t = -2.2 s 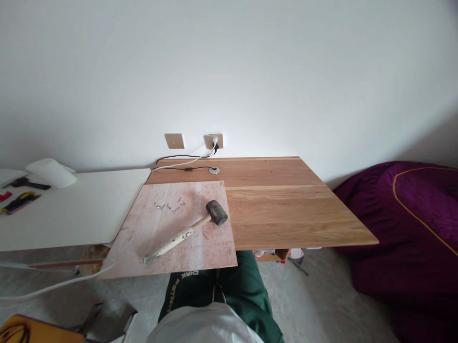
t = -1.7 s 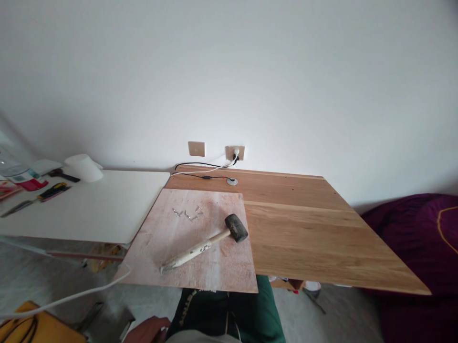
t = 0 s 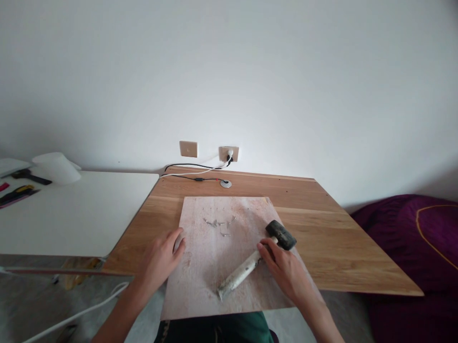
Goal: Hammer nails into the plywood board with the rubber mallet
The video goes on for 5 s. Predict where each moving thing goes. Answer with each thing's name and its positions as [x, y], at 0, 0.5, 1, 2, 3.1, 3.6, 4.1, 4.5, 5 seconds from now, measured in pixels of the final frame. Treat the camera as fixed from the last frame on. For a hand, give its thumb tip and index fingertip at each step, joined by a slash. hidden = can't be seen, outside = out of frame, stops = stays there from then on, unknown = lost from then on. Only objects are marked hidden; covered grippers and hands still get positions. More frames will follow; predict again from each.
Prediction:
plywood board: [233, 248] [245, 250] stops
rubber mallet: [261, 253] [276, 254] [276, 256] [275, 258] [278, 257] [294, 262] [300, 220] [260, 221] [255, 225]
small metal nail: hidden hidden hidden [226, 208] [214, 203] stops
left hand: [181, 239]/[184, 233] [195, 234]/[195, 225] [196, 232]/[197, 226] [225, 211]/[229, 212] [217, 205]/[216, 206] [217, 206]/[216, 207] [215, 208]/[216, 208] stops
right hand: [261, 244]/[259, 249] [278, 247]/[273, 243] [278, 248]/[274, 246] [280, 242]/[275, 242] [279, 242]/[276, 241] [287, 243]/[295, 244] [290, 206]/[290, 206] [246, 212]/[251, 218] [242, 217]/[243, 222]

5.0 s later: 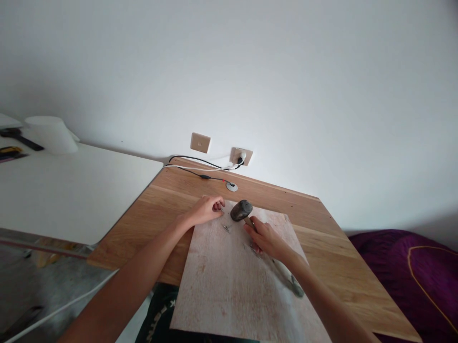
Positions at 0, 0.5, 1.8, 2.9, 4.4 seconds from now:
rubber mallet: [259, 237] [257, 233] [247, 225] [247, 222] [265, 229]
right hand: [248, 226]/[248, 232] [244, 219]/[245, 224] [236, 213]/[237, 216] [237, 211]/[236, 214] [256, 219]/[256, 223]

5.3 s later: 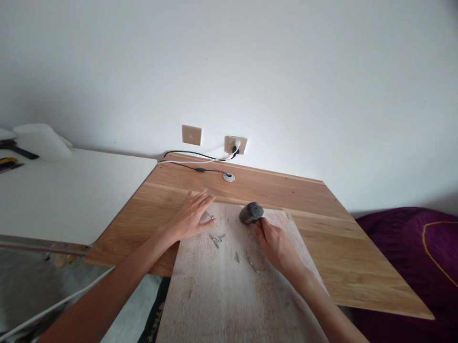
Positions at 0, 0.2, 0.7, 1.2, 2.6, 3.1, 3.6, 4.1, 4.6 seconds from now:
small metal nail: hidden hidden [219, 231] [222, 232] [222, 213] stops
left hand: [215, 220]/[217, 200] [212, 214]/[215, 209] [210, 217]/[213, 217] [220, 233]/[217, 237] [218, 217]/[226, 215] [218, 217]/[226, 215] [219, 218]/[230, 208] [220, 220]/[229, 211] [223, 220]/[220, 217]

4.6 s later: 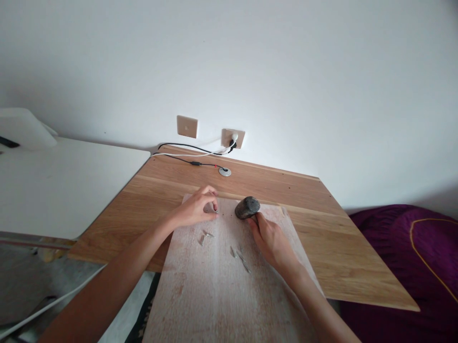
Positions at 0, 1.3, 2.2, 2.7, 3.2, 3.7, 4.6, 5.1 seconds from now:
rubber mallet: [260, 228] [244, 226] [244, 227] [276, 233] stops
small metal nail: hidden hidden hidden [209, 235] [209, 237] [223, 209] stops
left hand: [217, 216]/[215, 213] [214, 215]/[214, 214] [212, 214]/[216, 214] [212, 215]/[218, 209] [207, 237]/[207, 241] [221, 212]/[224, 214] [225, 211]/[228, 211] [225, 213]/[224, 214]
right hand: [252, 220]/[251, 227] [233, 219]/[233, 221] [232, 220]/[233, 224] [265, 225]/[264, 228] unknown

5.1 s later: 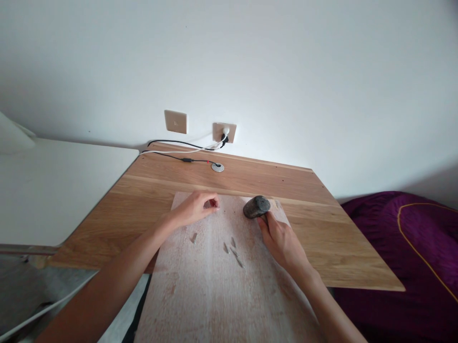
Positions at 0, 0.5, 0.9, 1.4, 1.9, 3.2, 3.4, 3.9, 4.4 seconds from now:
rubber mallet: [269, 227] [268, 227] [269, 227] [269, 226] [268, 227] [269, 227] [263, 228] [244, 223] [245, 223]
right hand: [260, 219]/[258, 219] [261, 219]/[259, 220] [260, 219]/[259, 221] [260, 219]/[259, 221] [260, 219]/[259, 221] [260, 220]/[259, 222] [254, 219]/[253, 223] [234, 216]/[234, 222] [234, 215]/[235, 221]

